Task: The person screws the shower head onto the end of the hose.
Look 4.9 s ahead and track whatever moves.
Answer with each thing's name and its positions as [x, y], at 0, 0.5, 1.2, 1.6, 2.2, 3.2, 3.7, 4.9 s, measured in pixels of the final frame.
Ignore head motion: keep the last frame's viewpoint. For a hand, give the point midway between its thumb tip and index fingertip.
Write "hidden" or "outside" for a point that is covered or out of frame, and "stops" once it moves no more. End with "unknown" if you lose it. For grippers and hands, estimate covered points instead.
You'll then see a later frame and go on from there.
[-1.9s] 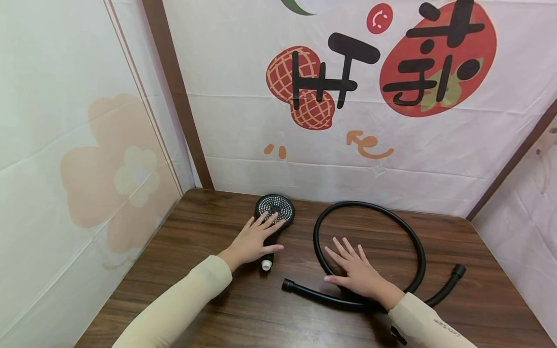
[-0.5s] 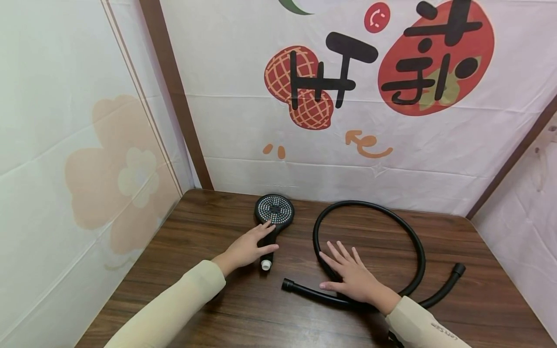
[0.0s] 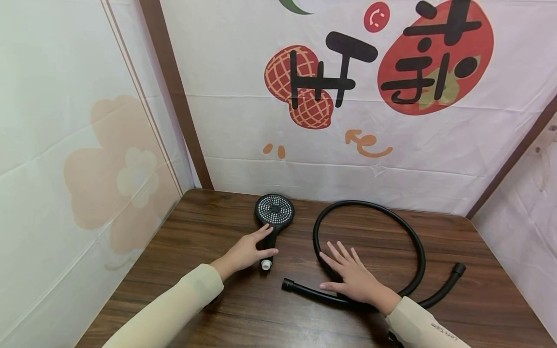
left hand: [264, 239] [261, 240] [257, 243] [258, 244] [258, 246] [257, 247] [257, 248] [265, 249]

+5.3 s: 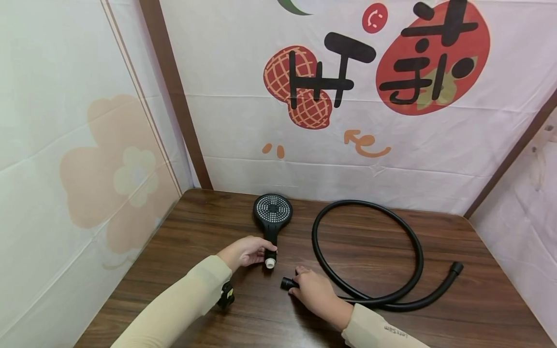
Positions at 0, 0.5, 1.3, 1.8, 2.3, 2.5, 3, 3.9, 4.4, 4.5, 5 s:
black handheld shower head: [272, 225] [272, 225] [271, 225] [272, 225] [272, 226] [271, 227] [271, 226] [267, 212] [262, 202] [261, 200] [258, 200]
left hand: [263, 248] [265, 244] [263, 244] [263, 245] [263, 246] [264, 247] [265, 247] [265, 237] [265, 228] stops

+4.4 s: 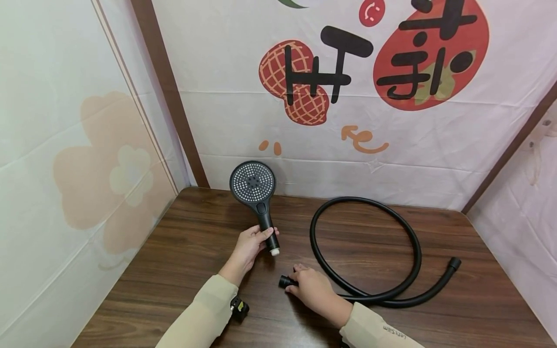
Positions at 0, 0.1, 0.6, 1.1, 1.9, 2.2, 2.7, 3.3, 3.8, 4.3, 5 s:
black handheld shower head: [259, 201] [258, 199] [255, 199] [251, 197] [240, 200] [237, 200] [234, 202] [231, 203] [231, 203] [227, 204] [224, 204]
left hand: [263, 227] [263, 226] [261, 225] [259, 223] [254, 222] [253, 222] [251, 221] [249, 221] [249, 220] [247, 219] [245, 217]

